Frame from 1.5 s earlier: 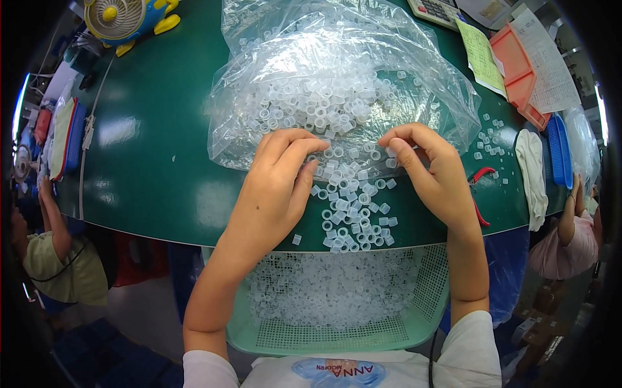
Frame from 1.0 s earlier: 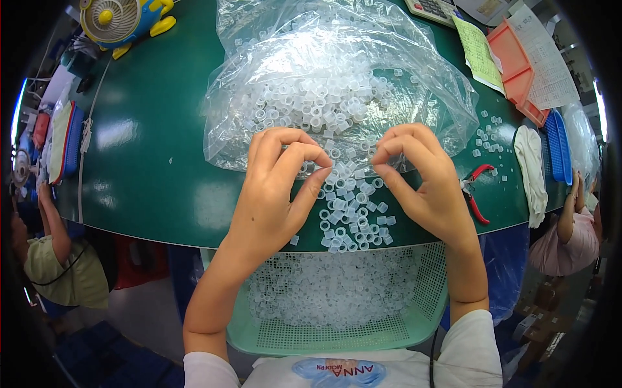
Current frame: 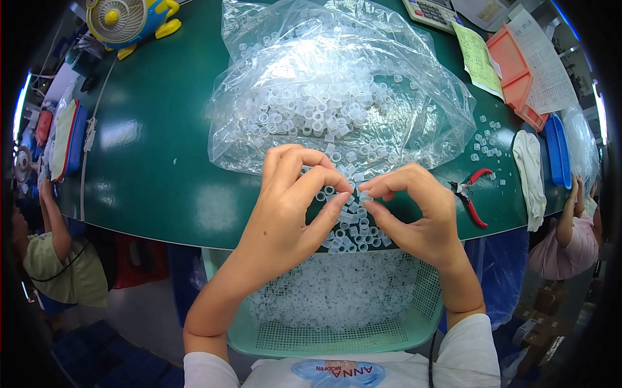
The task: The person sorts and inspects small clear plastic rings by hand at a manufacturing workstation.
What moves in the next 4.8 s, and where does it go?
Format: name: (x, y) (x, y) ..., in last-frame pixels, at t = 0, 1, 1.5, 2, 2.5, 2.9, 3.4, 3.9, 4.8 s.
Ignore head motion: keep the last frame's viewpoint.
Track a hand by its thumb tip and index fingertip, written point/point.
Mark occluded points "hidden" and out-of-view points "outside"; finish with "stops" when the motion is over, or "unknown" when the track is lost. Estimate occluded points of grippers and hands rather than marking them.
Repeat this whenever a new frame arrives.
small clear plastic ring: (364, 196) (361, 197) (358, 193) (367, 192) (364, 199) (364, 200) (368, 199) (444, 192) (390, 204)
left hand: (340, 202)/(340, 192) (348, 206)/(345, 198) (344, 203)/(343, 197) (344, 199)/(346, 192) (348, 204)/(348, 198) (335, 196)/(337, 195) (198, 190)/(196, 185) (180, 190)/(179, 173) (374, 206)/(377, 201)
right hand: (367, 209)/(372, 195) (363, 207)/(363, 188) (366, 203)/(368, 187) (369, 204)/(371, 182) (362, 208)/(367, 193) (363, 210)/(366, 193) (371, 207)/(371, 192) (440, 198)/(444, 185) (387, 213)/(393, 199)

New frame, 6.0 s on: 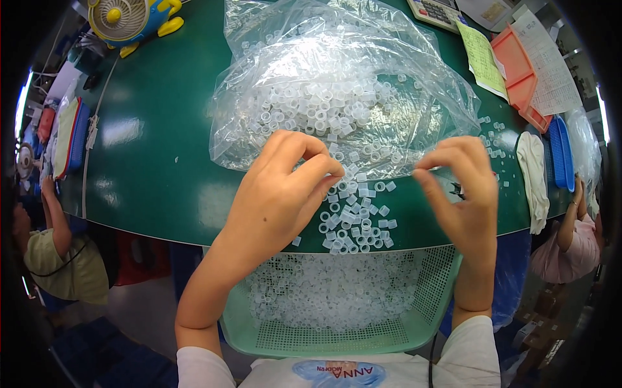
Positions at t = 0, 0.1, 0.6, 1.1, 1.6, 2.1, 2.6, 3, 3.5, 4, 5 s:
left hand: (329, 181)/(333, 172) (332, 181)/(338, 172) (336, 178)/(341, 168) (324, 166)/(328, 160) (157, 169)/(157, 163) (130, 122)/(127, 121) (148, 182)/(142, 182) (313, 181)/(323, 168) (322, 198)/(322, 181) (340, 191)/(347, 165) (346, 224)/(355, 207)
right hand: (425, 171)/(433, 162) (383, 184)/(388, 175) (376, 181)/(382, 170) (376, 182)/(382, 172) (401, 171)/(405, 164) (401, 167)/(404, 155) (408, 165)/(411, 150) (395, 169)/(397, 158) (348, 163)/(342, 151) (394, 151)/(390, 139) (356, 215)/(360, 195)

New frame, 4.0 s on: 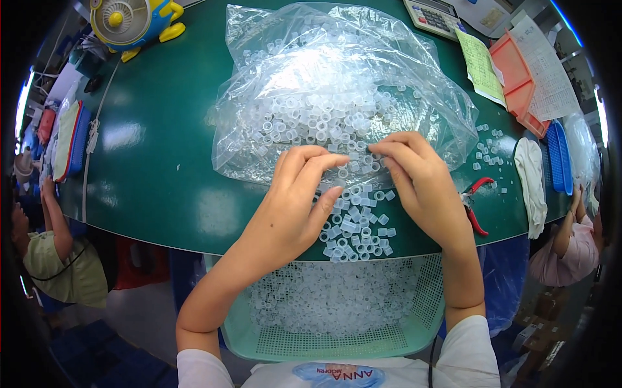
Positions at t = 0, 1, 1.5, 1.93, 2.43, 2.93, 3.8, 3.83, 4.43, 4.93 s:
pile of clear plastic rings: (356, 225) (354, 231) (352, 229) (346, 227) (356, 226) (360, 228) (346, 236) (347, 236) hidden hidden
left hand: (339, 200)/(345, 174) (344, 231)/(353, 215) (336, 235)/(341, 220) (334, 233)/(338, 207) (346, 243)/(348, 223) (334, 219)/(338, 203) (327, 271)/(333, 231) (327, 260)/(327, 212) (318, 291)/(348, 287) (306, 302)/(334, 290)
right hand: (391, 160)/(387, 148) (354, 223)/(358, 204) (362, 243)/(365, 233) (351, 241)/(355, 233) (364, 242)/(367, 234) (385, 221)/(387, 207) (377, 265)/(389, 231) (372, 255)/(384, 208) (362, 283)/(358, 243) (371, 263)/(364, 239)

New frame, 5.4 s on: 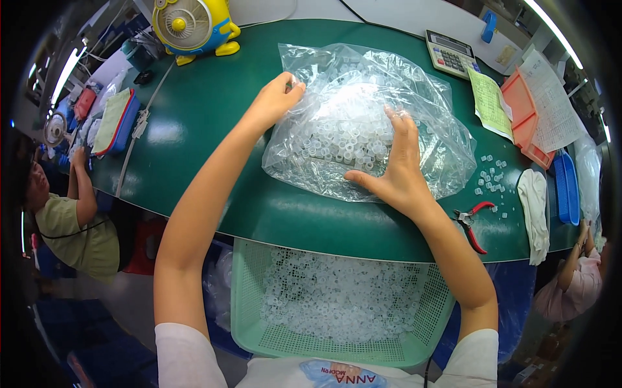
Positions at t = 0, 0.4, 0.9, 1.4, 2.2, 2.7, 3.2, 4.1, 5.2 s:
clear plastic bag of rings: (364, 124) (399, 114) (371, 122) (374, 122) (374, 122) (370, 121) (371, 121) (366, 127) (370, 128)
left hand: (307, 81)/(299, 88) (361, 33)/(360, 43) (246, 36)/(250, 37) (300, 25)/(299, 12) (318, 119)/(317, 107) (358, 181)/(357, 176) (356, 196)/(357, 186) (307, 131)/(306, 110) (334, 200)/(338, 185)
right hand: (349, 177)/(390, 108) (344, 175)/(399, 103) (338, 179)/(378, 108) (388, 135)/(392, 113) (361, 137)/(361, 135) (371, 188)/(378, 175) (370, 198)/(377, 190) (407, 174)/(412, 153) (366, 203)/(360, 192)

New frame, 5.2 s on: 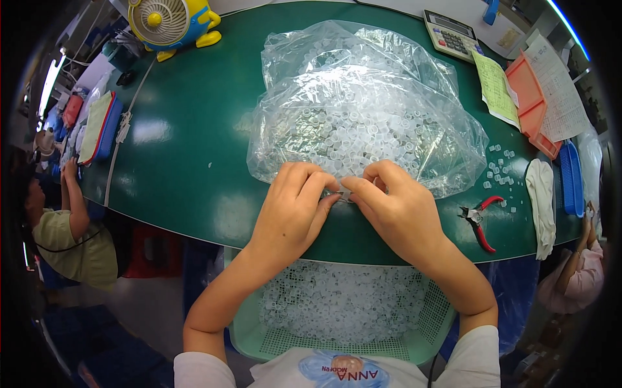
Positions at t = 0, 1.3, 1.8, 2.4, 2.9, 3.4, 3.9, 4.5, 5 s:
left hand: (327, 198)/(330, 182) (358, 208)/(364, 194) (341, 219)/(346, 205) (351, 232)/(360, 222) (364, 219)/(369, 204) (362, 218)/(371, 205) (356, 217)/(355, 209) (341, 223)/(344, 209) (348, 209)/(348, 192)
right hand: (363, 201)/(356, 189) (375, 211)/(376, 200) (396, 216)/(395, 204) (404, 200)/(410, 180) (391, 216)/(393, 197) (401, 215)/(403, 201) (387, 219)/(394, 205) (387, 218)/(390, 203) (393, 214)/(395, 202)

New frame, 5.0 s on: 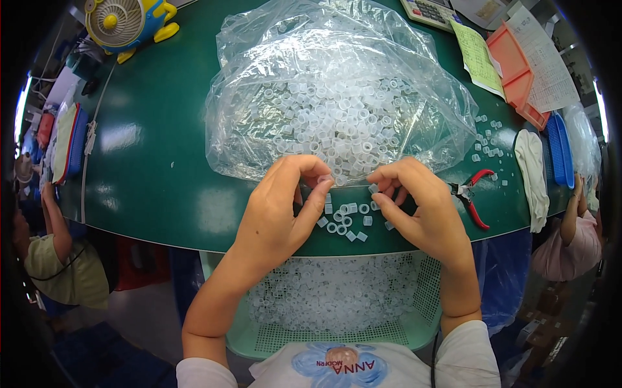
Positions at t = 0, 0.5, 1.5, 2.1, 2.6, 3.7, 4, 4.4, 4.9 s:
small clear plastic ring: hidden hidden (340, 191) (355, 197) (348, 201) (361, 190) hidden hidden hidden
left hand: (326, 196)/(325, 178) (323, 196)/(326, 180) (322, 194)/(320, 182) (335, 201)/(331, 193) (338, 208)/(336, 201) (155, 192)/(149, 172) (234, 214)/(238, 192) (288, 159)/(291, 145) (329, 204)/(325, 188)
right hand: (378, 198)/(378, 184) (369, 182)/(370, 168) (346, 199)/(347, 181) (356, 207)/(368, 180) (353, 208)/(369, 191) (363, 197)/(376, 178) (379, 191)/(380, 174) (379, 191)/(378, 175) (380, 188)/(385, 175)

